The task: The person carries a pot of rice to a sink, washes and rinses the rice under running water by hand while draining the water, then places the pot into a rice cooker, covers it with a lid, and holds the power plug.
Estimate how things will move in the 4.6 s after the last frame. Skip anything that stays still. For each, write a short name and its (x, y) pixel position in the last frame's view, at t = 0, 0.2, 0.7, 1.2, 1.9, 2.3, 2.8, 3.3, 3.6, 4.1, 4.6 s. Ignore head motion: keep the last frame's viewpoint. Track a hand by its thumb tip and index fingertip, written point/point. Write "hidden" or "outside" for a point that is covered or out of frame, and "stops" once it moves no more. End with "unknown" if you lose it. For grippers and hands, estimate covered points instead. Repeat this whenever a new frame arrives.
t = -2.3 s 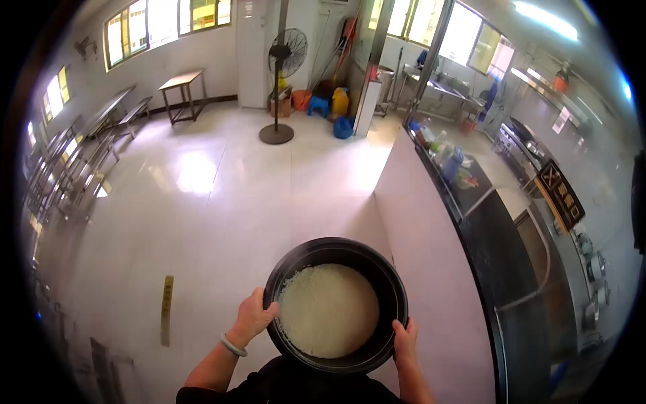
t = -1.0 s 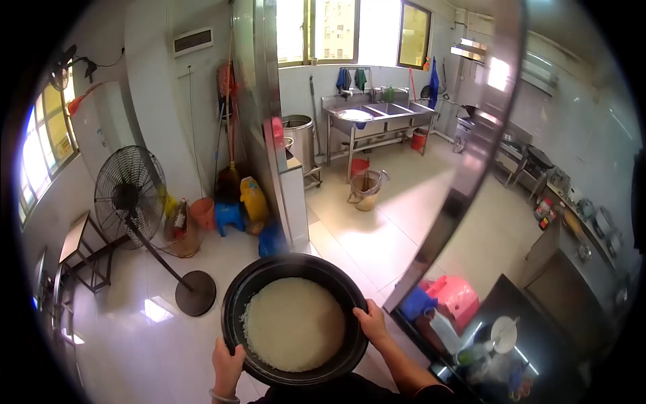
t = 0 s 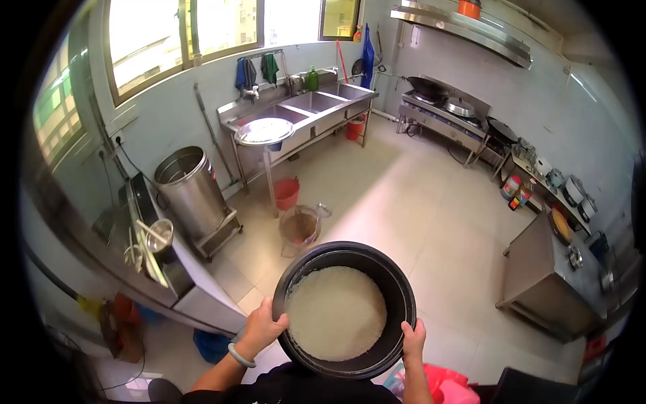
black pot of rice: (344, 309) (357, 249) (392, 153) (390, 111) (368, 88) (356, 81) (346, 82) (342, 91) stops
left hand: (285, 315)/(275, 307) (307, 255)/(298, 251) (366, 141)/(358, 140) (373, 107)/(367, 107) (356, 83)/(352, 84) (349, 80)/(345, 81) (339, 78)/(335, 81) (339, 87)/(334, 90) (339, 94)/(334, 95) stops
right hand: (404, 322)/(405, 319) (411, 263)/(411, 262) (427, 175)/(427, 174) (415, 118)/(415, 119) (387, 92)/(386, 92) (370, 81)/(369, 81) (357, 83)/(357, 83) (351, 94)/(351, 95) (347, 89)/(346, 87) (336, 66)/(333, 67) (336, 65)/(334, 67)

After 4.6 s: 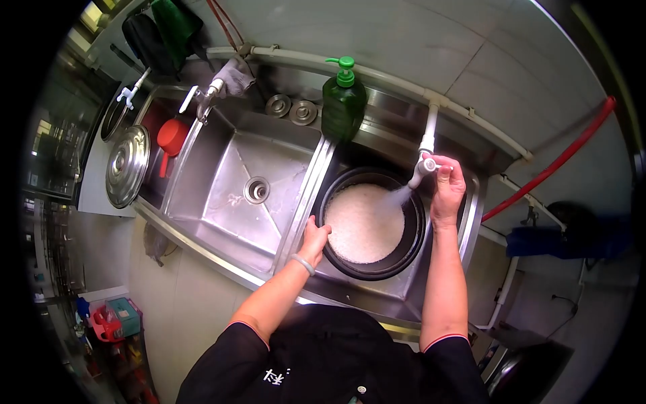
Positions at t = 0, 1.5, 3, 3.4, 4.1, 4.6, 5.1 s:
black pot of rice: (371, 223) (361, 227) (361, 211) stops
left hand: (327, 228)/(314, 215) (312, 281)/(313, 268) (335, 245)/(328, 231) stops
right hand: (446, 164)/(433, 159) (416, 187)/(414, 183) (373, 231)/(384, 232) (383, 208)/(390, 212) (381, 221)/(381, 207) (384, 219)/(384, 221) (333, 226)/(337, 214)

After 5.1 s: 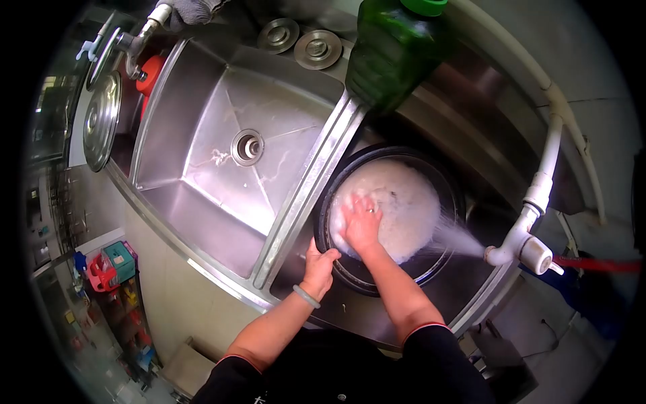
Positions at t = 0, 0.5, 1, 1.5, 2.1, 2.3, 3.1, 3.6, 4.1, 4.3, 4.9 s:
right hand: (342, 218)/(350, 202) (368, 201)/(373, 192) (372, 258)/(388, 232) (352, 192)/(358, 189) (366, 257)/(367, 240) (342, 223)/(341, 221) (347, 250)/(349, 230) (391, 209)/(398, 189) (342, 231)/(341, 221) (359, 195)/(364, 190) (350, 247)/(352, 233)

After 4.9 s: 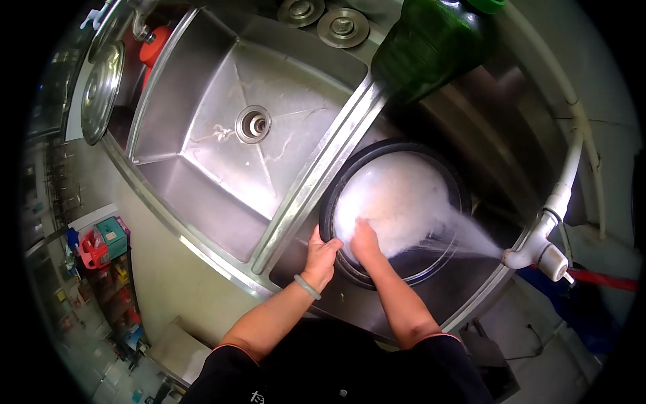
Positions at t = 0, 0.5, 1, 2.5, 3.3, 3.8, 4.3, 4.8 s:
black pot of rice: (394, 213) (395, 214) (393, 213) (401, 223) (390, 277) (339, 343) (314, 349) (311, 336)
left hand: (341, 241)/(335, 219) (342, 242)/(336, 218) (341, 241)/(335, 218) (337, 238)/(318, 218) (309, 282)/(307, 260) (228, 363)/(226, 347) (221, 390)/(212, 373) (223, 383)/(212, 366)
right hand: (352, 235)/(355, 220) (393, 205)/(406, 184) (351, 209)/(351, 210) (490, 247)/(511, 237) (438, 296)/(447, 285) (401, 343)/(417, 323) (385, 338)/(410, 315) (383, 326)/(402, 303)

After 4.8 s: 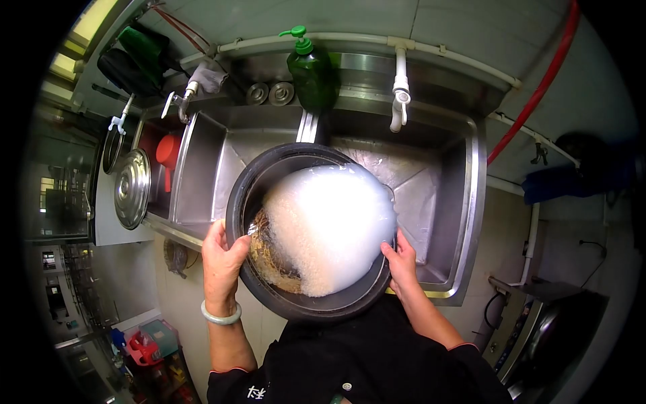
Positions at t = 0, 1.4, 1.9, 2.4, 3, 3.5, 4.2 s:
black pot of rice: (311, 231) (316, 223) (319, 222) (324, 218) (325, 216) (327, 214) (325, 169)
left hand: (247, 237)/(242, 223) (268, 225)/(258, 217) (270, 219)/(263, 215) (274, 218)/(273, 208) (280, 217)/(279, 205) (278, 214)/(277, 203) (258, 164)/(255, 157)
right hand: (382, 244)/(390, 225) (380, 240)/(385, 223) (378, 238)/(382, 223) (379, 237)/(380, 222) (379, 237)/(380, 223) (380, 237)/(383, 221) (392, 195)/(413, 177)

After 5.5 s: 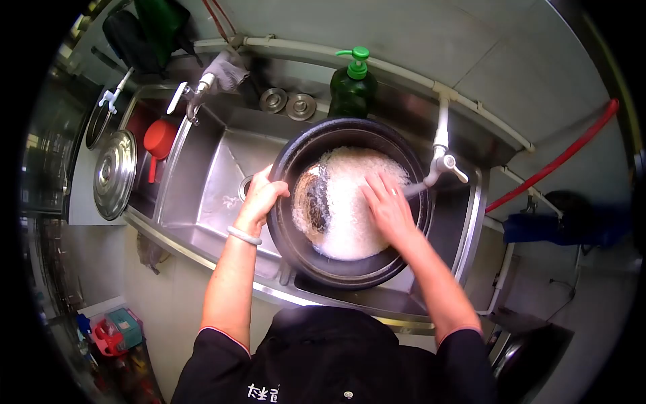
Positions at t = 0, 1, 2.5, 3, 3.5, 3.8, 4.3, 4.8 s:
right hand: (373, 203)/(368, 186) (321, 170)/(320, 165) (364, 257)/(356, 232) (306, 197)/(311, 192) (365, 242)/(364, 218) (312, 236)/(308, 231) (356, 199)/(361, 178) (328, 175)/(326, 168)

